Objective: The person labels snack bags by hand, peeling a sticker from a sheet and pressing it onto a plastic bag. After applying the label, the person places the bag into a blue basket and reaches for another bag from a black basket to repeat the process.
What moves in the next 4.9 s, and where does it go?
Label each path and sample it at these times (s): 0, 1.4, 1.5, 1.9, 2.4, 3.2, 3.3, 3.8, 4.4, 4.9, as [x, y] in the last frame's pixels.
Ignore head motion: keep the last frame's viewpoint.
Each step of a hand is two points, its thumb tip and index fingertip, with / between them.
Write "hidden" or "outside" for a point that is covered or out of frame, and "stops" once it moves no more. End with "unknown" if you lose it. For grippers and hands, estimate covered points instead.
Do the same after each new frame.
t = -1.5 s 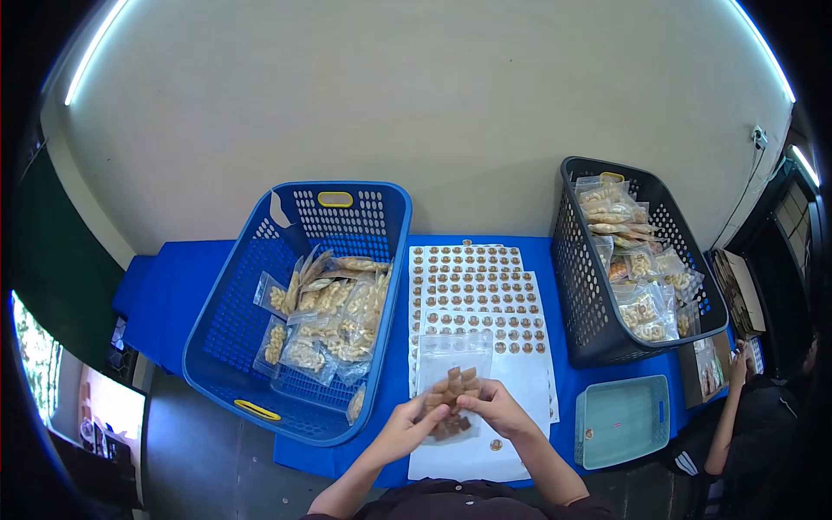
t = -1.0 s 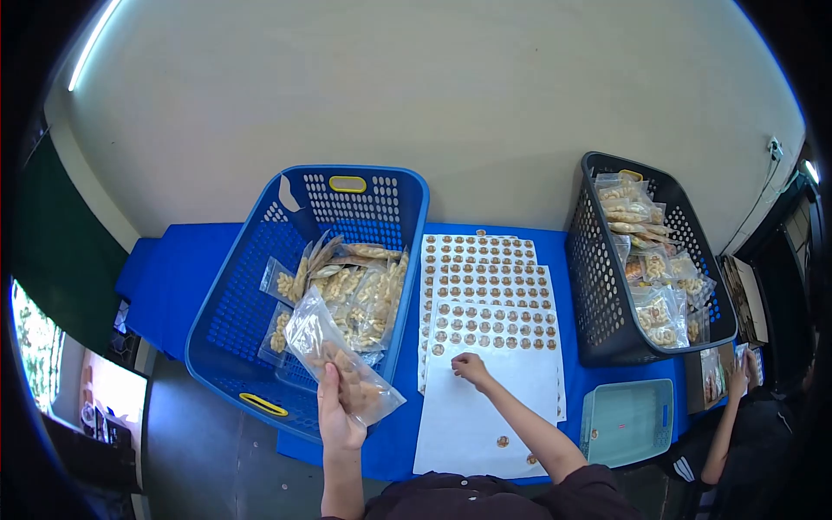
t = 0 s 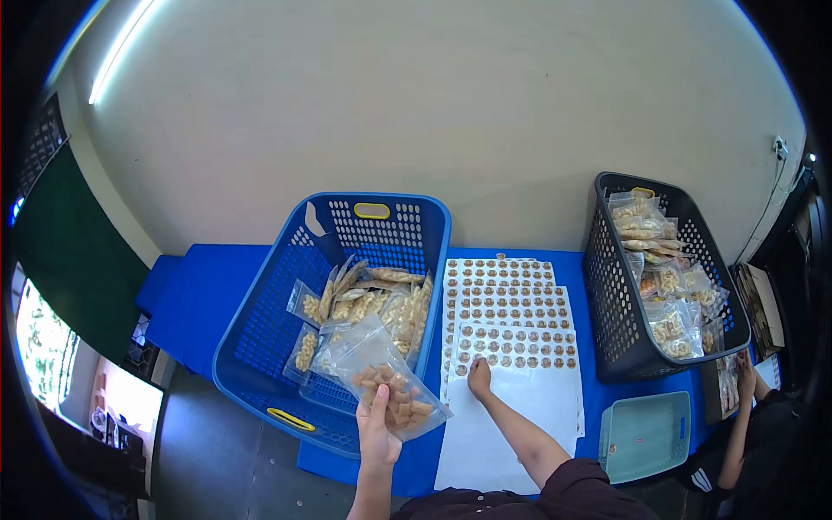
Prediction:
clear bag of brown square snacks: [385, 381] [500, 422] [500, 424] [510, 433] [522, 441] [513, 437] [514, 438] [514, 429] [514, 433] [538, 445]
round brown sticker: [478, 360] [524, 467] [525, 472] [539, 478] [550, 481] [542, 485] [540, 485] [543, 477] [547, 481] [575, 487]
left hand: [380, 388]/[387, 374] [484, 427]/[499, 425] [487, 431]/[498, 428] [511, 445]/[510, 435] [519, 456]/[522, 440] [509, 442]/[516, 431] [509, 442]/[514, 431] [514, 445]/[516, 423] [510, 445]/[514, 429] [537, 460]/[536, 435]
right hand: [466, 365]/[473, 362] [518, 435]/[534, 417] [519, 438]/[536, 418] [521, 446]/[549, 423] [529, 441]/[534, 435] [524, 445]/[527, 437] [523, 447]/[528, 439] [529, 443]/[530, 423] [522, 453]/[527, 427] [548, 448]/[547, 441]

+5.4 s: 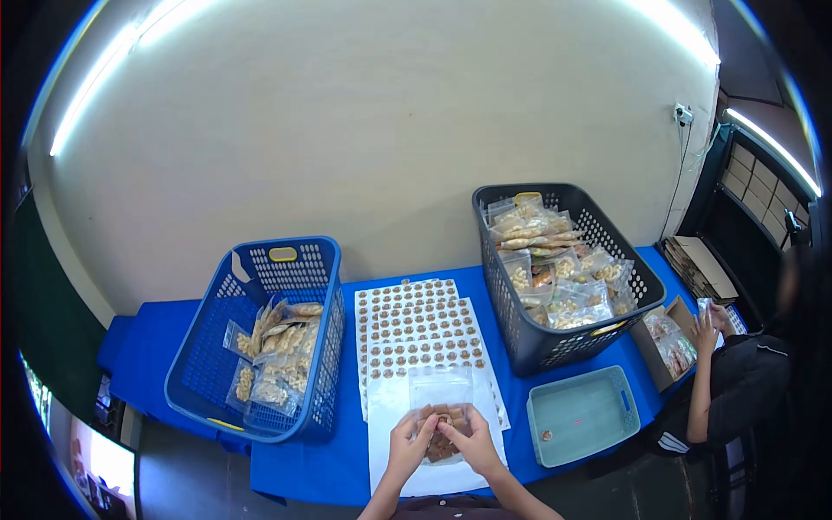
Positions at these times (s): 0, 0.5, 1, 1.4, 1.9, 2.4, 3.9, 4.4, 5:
clear bag of brown square snacks: [442, 416] [451, 422] [486, 441] [460, 430] [512, 409] [509, 428] [513, 392] [516, 407] [500, 409]
round brown sticker: [442, 421] [461, 429] hidden hidden hidden hidden [553, 391] [548, 409] [515, 405]
left hand: [434, 421]/[432, 411] [434, 402]/[442, 406] [490, 421]/[492, 423] [454, 399]/[454, 412] [535, 421]/[532, 404] [536, 402]/[536, 400] [498, 341]/[546, 332] [534, 369]/[533, 358] [484, 404]/[476, 388]
right hand: [442, 425]/[446, 413] [464, 438]/[464, 423] [498, 422]/[505, 421] [496, 428]/[507, 427] [530, 411]/[531, 414] [545, 404]/[551, 396] [577, 408]/[571, 411] [569, 421]/[555, 418] [555, 419]/[546, 423]

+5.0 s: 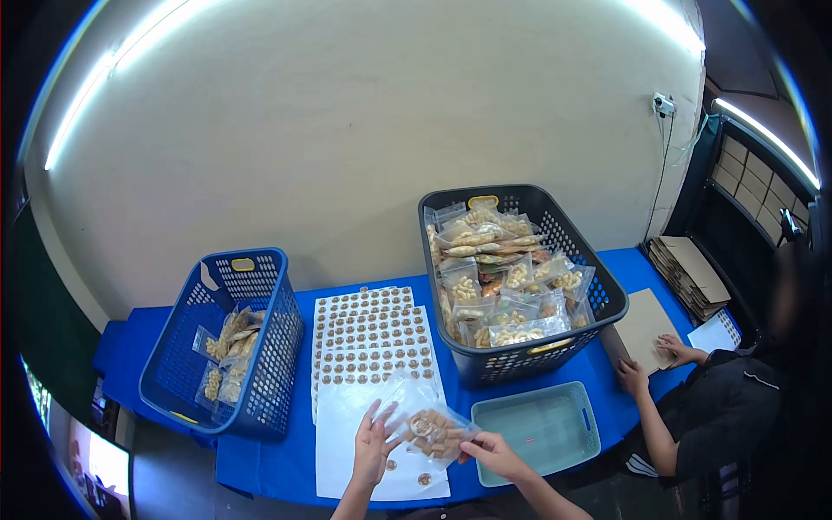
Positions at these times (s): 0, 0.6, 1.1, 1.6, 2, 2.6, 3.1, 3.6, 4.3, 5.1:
clear bag of brown square snacks: [428, 424] [500, 287] stops
clear bag of pale curved snacks: hidden hidden hidden hidden hidden hidden hidden [215, 313] [196, 345] [327, 410]
left hand: [378, 420]/[380, 403] [276, 419]/[280, 411] [203, 324]/[207, 321] [236, 372]/[236, 366] [238, 376]/[238, 369] [238, 380]/[238, 372] [246, 369]/[239, 357] [207, 304]/[205, 299] [183, 329]/[183, 316] [280, 392]/[280, 371]
right hand: [464, 445]/[456, 447] [446, 386]/[445, 405] [429, 387]/[424, 387] [456, 431]/[453, 431] [432, 437]/[430, 436] [446, 448]/[445, 445] [451, 448]/[448, 446] [350, 428]/[349, 427] [349, 434]/[348, 434] [334, 437]/[337, 434]

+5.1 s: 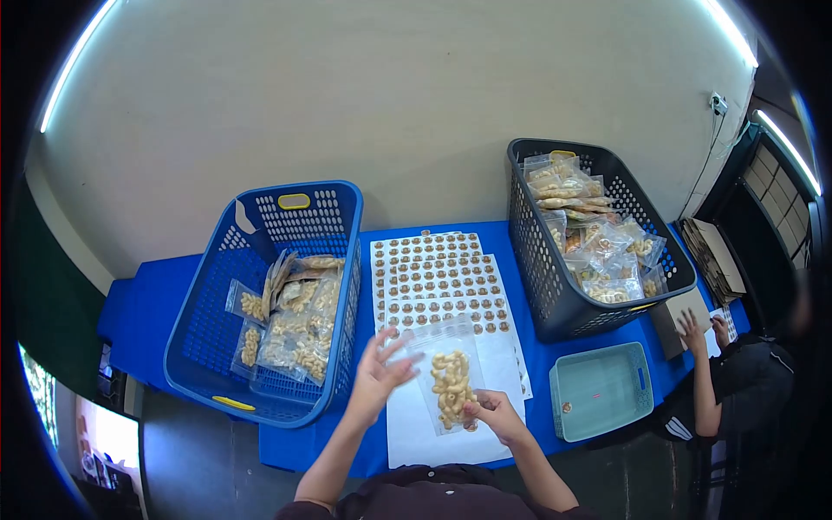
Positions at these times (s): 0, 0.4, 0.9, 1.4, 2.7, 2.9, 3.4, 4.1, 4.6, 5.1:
clear bag of pale curved snacks: [447, 377] [389, 356] [324, 342] [327, 341] [425, 366] [432, 376] [435, 383] [440, 390] [447, 385] [450, 390]
round brown sticker: [503, 326] [503, 326] [503, 326] [504, 327] [443, 379] [430, 388] [435, 396] [440, 402] [448, 399] [454, 401]
left hand: [414, 365]/[402, 337] [398, 380]/[400, 374] [329, 356]/[334, 350] [333, 356]/[336, 349] [420, 379]/[418, 363] [421, 383]/[426, 372] [428, 392]/[431, 382] [431, 396]/[432, 387] [439, 406]/[442, 390] [446, 395]/[448, 393]
right hand: [462, 409]/[457, 403] [450, 374]/[440, 375] [500, 340]/[509, 320] [499, 336]/[506, 328] [456, 381]/[458, 377] [442, 391]/[448, 389] [442, 397]/[451, 396] [445, 392]/[446, 374] [453, 399]/[450, 382] [460, 397]/[459, 387]

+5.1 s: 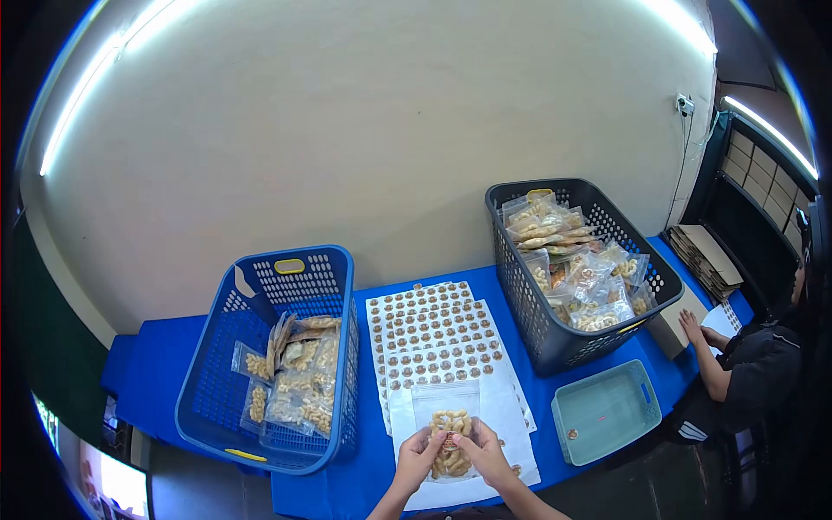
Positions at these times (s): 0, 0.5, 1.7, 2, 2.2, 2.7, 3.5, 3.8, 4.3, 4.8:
clear bag of pale curved snacks: [447, 430] [473, 425] [545, 410] [534, 417] [539, 420] [541, 404] [524, 419] [501, 427] [495, 417] [528, 385]
round brown sticker: [450, 439] [481, 431] [568, 410] [557, 417] [562, 420] [563, 407] hidden hidden hidden hidden
left hand: [443, 435]/[446, 434] [471, 425]/[475, 422] [561, 421]/[549, 410] [556, 424]/[549, 415] [557, 424]/[552, 417] [553, 405]/[549, 400] [537, 400]/[532, 406] [502, 402]/[500, 412] [501, 390]/[497, 392] [539, 388]/[534, 383]
right hand: [456, 435]/[454, 426] [490, 418]/[480, 411] [577, 402]/[572, 403] [563, 418]/[560, 412] [569, 418]/[564, 413] [569, 397]/[563, 392] [559, 399]/[560, 384] [536, 410]/[538, 409] [542, 403]/[540, 406] [555, 389]/[556, 373]

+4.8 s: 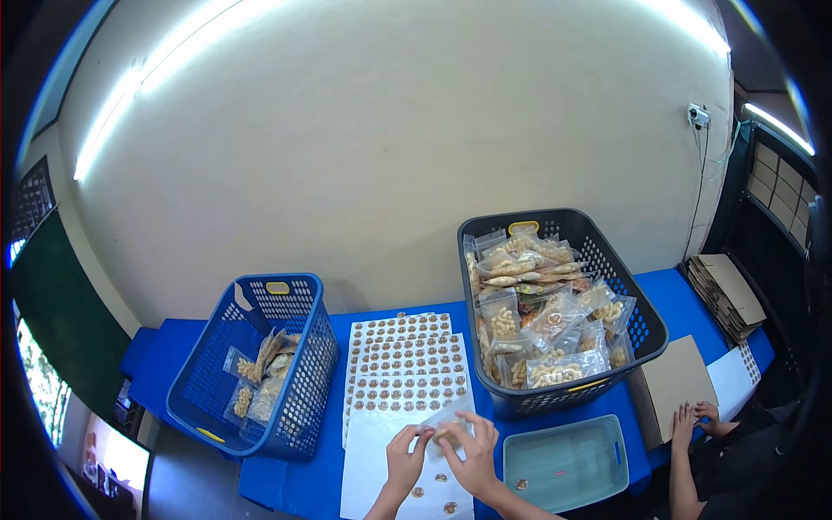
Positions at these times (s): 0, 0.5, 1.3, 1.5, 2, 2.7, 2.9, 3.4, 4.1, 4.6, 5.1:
clear bag of pale curved snacks: [446, 430] [422, 448] [394, 456] [425, 441] [421, 451] [423, 402] [533, 341] stops
round brown sticker: hidden hidden [403, 460] [428, 450] [421, 465] [405, 415] hidden hidden hidden hidden hidden
clear bag of golden snacks: hidden hidden hidden hidden hidden hidden hidden hidden hidden [235, 367] [279, 440]
left hand: [434, 437]/[431, 431] [411, 431]/[415, 434] [375, 416]/[377, 422] [371, 411]/[409, 400] [380, 438]/[391, 418] [306, 452]/[316, 431] [281, 448]/[291, 434] [242, 361]/[250, 357] [317, 406]/[313, 399] [220, 343]/[224, 340] [233, 407]/[252, 404]
right hand: [442, 443]/[446, 428] [422, 452]/[431, 453] [442, 472]/[431, 480] [461, 467]/[455, 474] [454, 484]/[450, 488] [442, 449]/[436, 454] [489, 418]/[477, 413] [475, 475]/[468, 485] [448, 486]/[446, 486] [403, 476]/[402, 475] [312, 467]/[315, 460]

